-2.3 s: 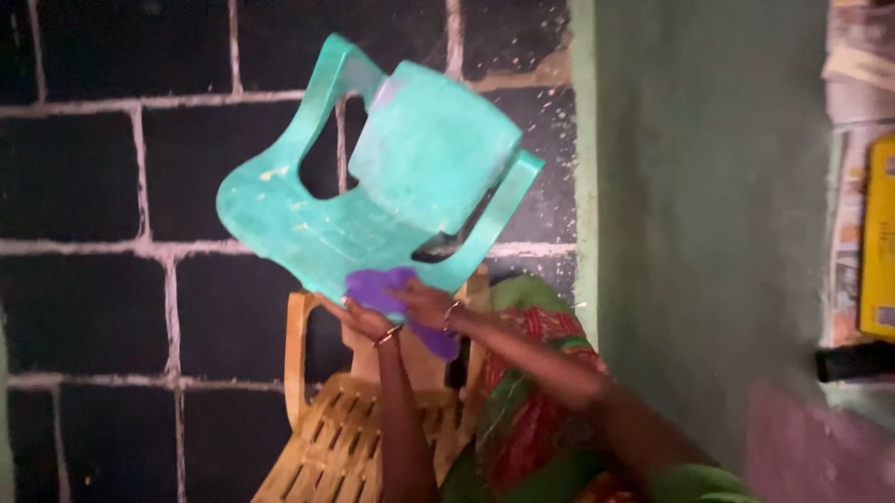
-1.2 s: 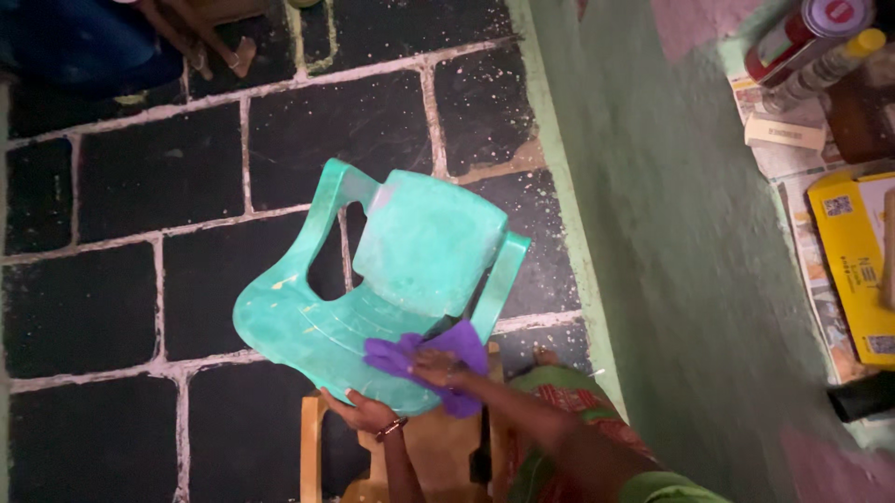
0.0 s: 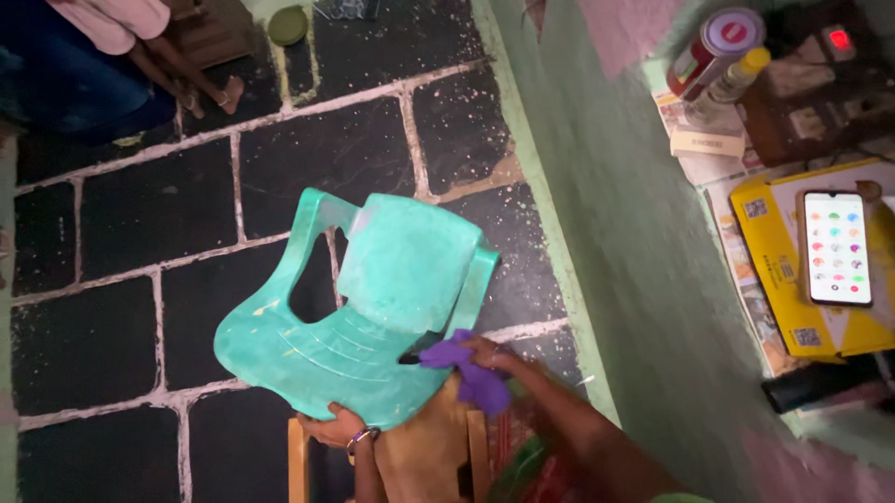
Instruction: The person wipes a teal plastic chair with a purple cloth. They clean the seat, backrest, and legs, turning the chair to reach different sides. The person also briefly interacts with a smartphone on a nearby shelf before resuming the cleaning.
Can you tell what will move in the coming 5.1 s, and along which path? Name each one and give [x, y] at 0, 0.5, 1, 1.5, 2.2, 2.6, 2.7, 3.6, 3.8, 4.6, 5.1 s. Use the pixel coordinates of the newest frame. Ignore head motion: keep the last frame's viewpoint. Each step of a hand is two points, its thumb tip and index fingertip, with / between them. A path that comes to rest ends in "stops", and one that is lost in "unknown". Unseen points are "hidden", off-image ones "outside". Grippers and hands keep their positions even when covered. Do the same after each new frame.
teal plastic chair: [380, 305] [377, 309] [377, 307] [386, 305] [416, 295] [431, 296] [431, 298] [450, 301] [452, 292] [440, 279] [442, 267]
purple cloth: [468, 369] [518, 339] [513, 339] [495, 324] [364, 363] [326, 267] [329, 273] [360, 273] [388, 244] [494, 149] [538, 188]
left hand: [328, 400]/[293, 409] [337, 394]/[317, 388] [348, 397]/[338, 386] [385, 407]/[365, 395] [435, 414]/[419, 391] [451, 422]/[437, 402] [454, 425]/[440, 403] [397, 362]/[389, 337] [391, 368]/[385, 339] [396, 356]/[396, 337] [395, 344]/[390, 319]
right hand: [462, 354]/[444, 340] [516, 305]/[515, 309] [518, 312]/[512, 320] [500, 302]/[487, 298] [382, 385]/[372, 355] [311, 301]/[314, 257] [311, 306]/[315, 263] [365, 282]/[367, 255] [384, 247]/[392, 224] [483, 157]/[498, 140] [554, 173]/[566, 174]

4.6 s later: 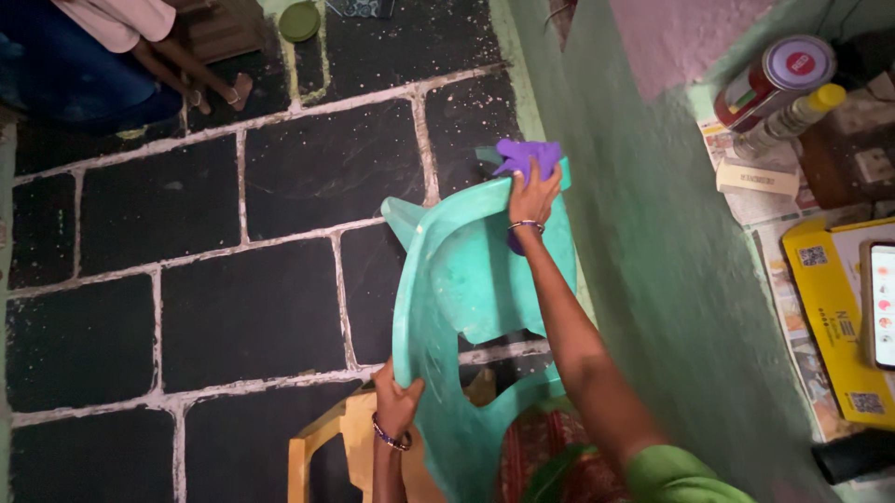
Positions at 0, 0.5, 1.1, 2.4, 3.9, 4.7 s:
teal plastic chair: [468, 300] [472, 288] [470, 250] [468, 241] [515, 274] [533, 270]
purple cloth: [529, 165] [568, 207] [537, 245] [529, 281] [443, 208] [482, 221]
left hand: [419, 380]/[419, 360] [419, 368]/[415, 341] [418, 359]/[414, 336] [405, 355]/[400, 335] [443, 296]/[451, 289] [490, 304]/[471, 286]
right hand: [517, 173]/[533, 156] [587, 194]/[598, 194] [524, 226]/[539, 216] [516, 292]/[521, 276] [441, 230]/[431, 210] [477, 249]/[469, 226]

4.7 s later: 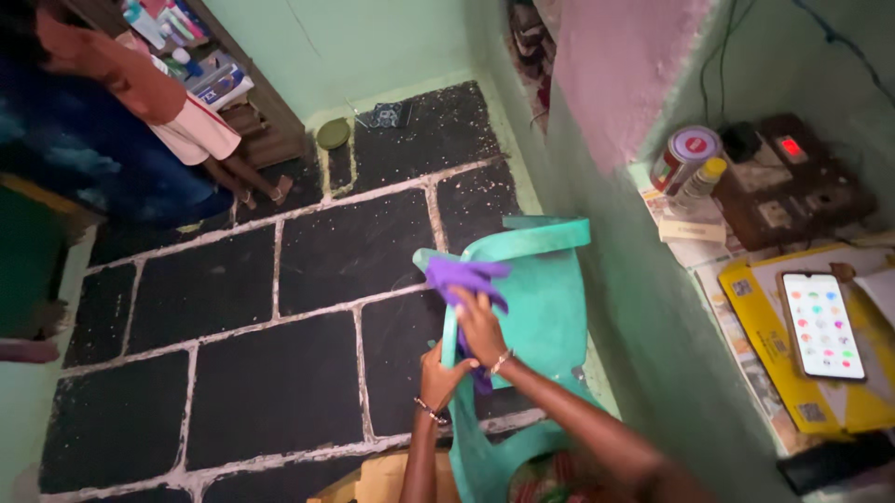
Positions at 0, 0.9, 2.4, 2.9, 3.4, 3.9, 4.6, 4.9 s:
teal plastic chair: [512, 328] [493, 282] [463, 262] [464, 314] [423, 344] [395, 361] [393, 405] [393, 405]
purple cloth: [466, 286] [576, 223] [532, 372] [568, 389] [559, 439] [544, 405] [539, 401] [528, 394]
left hand: [473, 358]/[459, 344] [446, 366]/[444, 358] [416, 353]/[413, 344] [378, 344]/[371, 326] [302, 378]/[292, 359] [278, 401]/[268, 384] [292, 392]/[244, 385] [425, 367]/[418, 356]
right hand: [462, 310]/[455, 291] [557, 215]/[565, 209] [532, 365]/[525, 366] [576, 366]/[573, 365] [555, 398]/[559, 406] [560, 382]/[551, 387] [554, 377]/[547, 372] [540, 373]/[521, 368]

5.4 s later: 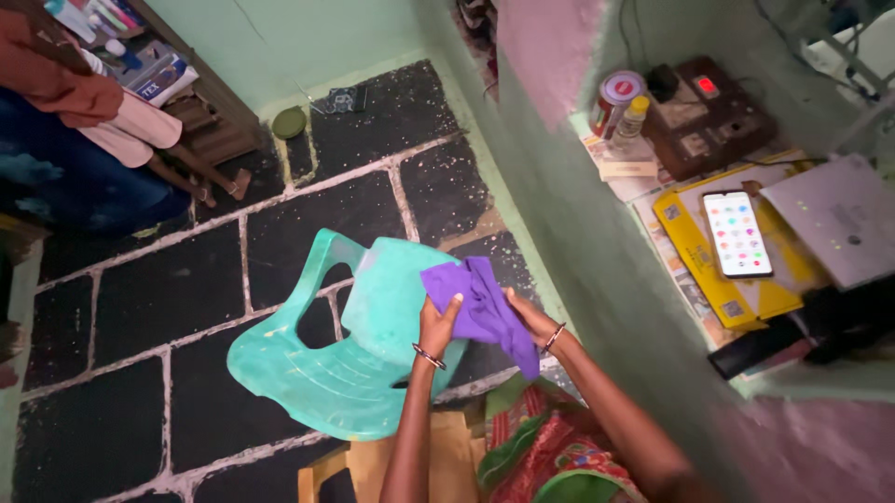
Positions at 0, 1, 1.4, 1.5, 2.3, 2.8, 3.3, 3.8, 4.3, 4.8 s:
teal plastic chair: [371, 333] [371, 333] [371, 333] [371, 333] [371, 333] [371, 333] [371, 333] [371, 333] [371, 333] [362, 354]
purple cloth: [480, 307] [422, 300] [416, 329] [419, 327] [444, 323] [425, 277] [402, 297] [420, 301] [450, 310] [503, 330]
left hand: [459, 297]/[453, 286] [384, 323]/[368, 318] [351, 323]/[342, 325] [354, 318]/[348, 320] [395, 313]/[399, 308] [278, 367]/[286, 353] [306, 356]/[304, 337] [414, 303]/[420, 286] [466, 330]/[451, 302] [339, 417]/[301, 431]
right hand: [505, 294]/[486, 296] [458, 278]/[454, 265] [452, 273]/[451, 263] [453, 268]/[454, 257] [433, 303]/[434, 297] [534, 187]/[520, 187] [478, 227]/[463, 222] [438, 293]/[427, 280] [468, 284]/[464, 282] [512, 295]/[503, 289]

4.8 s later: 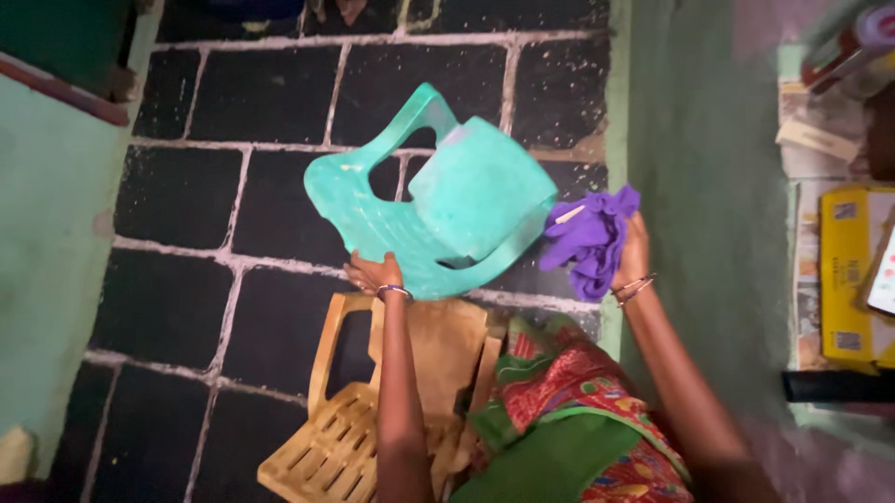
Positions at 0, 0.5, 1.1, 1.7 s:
teal plastic chair: [434, 205] [433, 194] [473, 187] [510, 197]
purple cloth: [592, 242] [596, 254] [548, 257] [441, 180]
left hand: [392, 253]/[356, 250] [375, 243]/[336, 232] [426, 272]/[402, 256] [466, 298]/[434, 281]
right hand: [621, 211]/[614, 201] [625, 234]/[620, 222] [578, 229]/[560, 227] [402, 221]/[403, 188]

